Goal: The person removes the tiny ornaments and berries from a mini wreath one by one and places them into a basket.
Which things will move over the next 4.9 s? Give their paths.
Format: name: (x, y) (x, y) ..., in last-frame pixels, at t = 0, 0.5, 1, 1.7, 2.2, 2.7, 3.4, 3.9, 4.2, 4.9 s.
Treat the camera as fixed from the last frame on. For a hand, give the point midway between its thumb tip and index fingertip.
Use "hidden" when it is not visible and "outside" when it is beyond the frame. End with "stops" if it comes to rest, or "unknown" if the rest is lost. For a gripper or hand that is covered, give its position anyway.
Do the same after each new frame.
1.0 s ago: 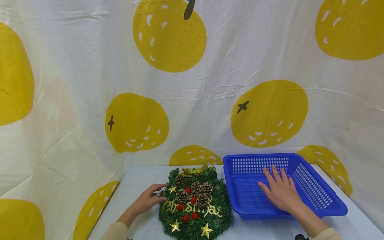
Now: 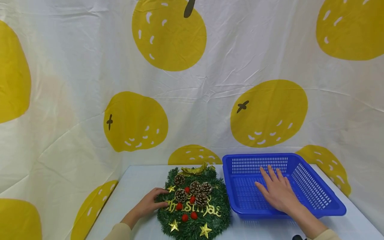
right hand: (259, 177) (251, 181) (230, 185) (205, 200) (202, 204) (202, 200) (201, 199) (200, 198) (200, 199) (199, 194)

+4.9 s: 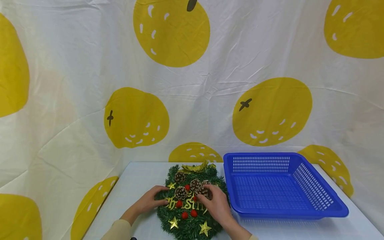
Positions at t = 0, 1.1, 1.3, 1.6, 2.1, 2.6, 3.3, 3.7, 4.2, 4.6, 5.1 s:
white-tipped brown pine cone: (203, 192) (213, 173) (220, 167) (230, 162) (237, 158) (236, 154) (236, 164) (237, 168) (237, 179) stops
right hand: (200, 193) (209, 173) (216, 167) (226, 161) (233, 157) (233, 155) (233, 169) (235, 172) (236, 172) (235, 164) (222, 163)

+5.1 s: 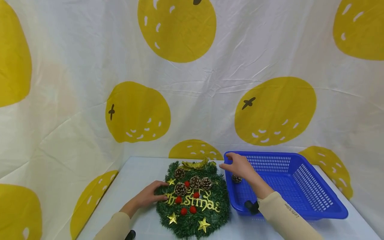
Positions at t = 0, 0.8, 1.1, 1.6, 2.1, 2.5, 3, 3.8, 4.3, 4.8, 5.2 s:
white-tipped brown pine cone: (205, 183) (205, 183) (205, 183) (206, 182) (207, 182) (207, 183) (206, 183) (207, 181) (207, 176) (211, 160) (225, 151)
right hand: (223, 162) (205, 170) (201, 175) (202, 180) (203, 182) (203, 182) (203, 183) (204, 180) (203, 175) (207, 159) (220, 149)

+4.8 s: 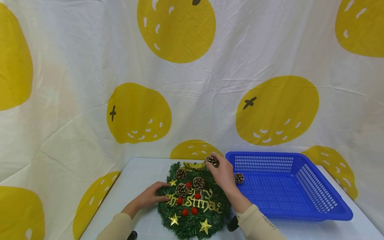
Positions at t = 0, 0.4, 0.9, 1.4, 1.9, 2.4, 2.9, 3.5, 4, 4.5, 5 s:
white-tipped brown pine cone: (212, 161) (225, 152) (241, 153) (249, 156) (251, 162) (249, 167) (249, 169) (248, 172) stops
right hand: (208, 159) (221, 149) (237, 151) (247, 157) (250, 164) (249, 169) (249, 170) (246, 162) (232, 155) (215, 159) (204, 166)

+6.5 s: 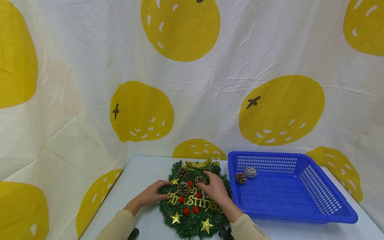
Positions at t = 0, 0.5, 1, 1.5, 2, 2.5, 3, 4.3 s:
white-tipped brown pine cone: (200, 181) (201, 181) (201, 182) (201, 181) (201, 176) (205, 168) (211, 160) (248, 153)
right hand: (200, 180) (199, 182) (198, 182) (198, 182) (197, 176) (199, 167) (205, 159) (245, 152)

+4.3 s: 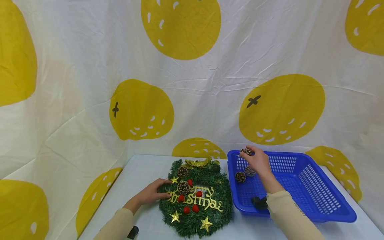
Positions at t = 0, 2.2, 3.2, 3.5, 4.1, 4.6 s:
white-tipped brown pine cone: (248, 153) (262, 174) stops
right hand: (245, 151) (262, 166) (215, 168) (204, 175) (198, 185) (197, 188)

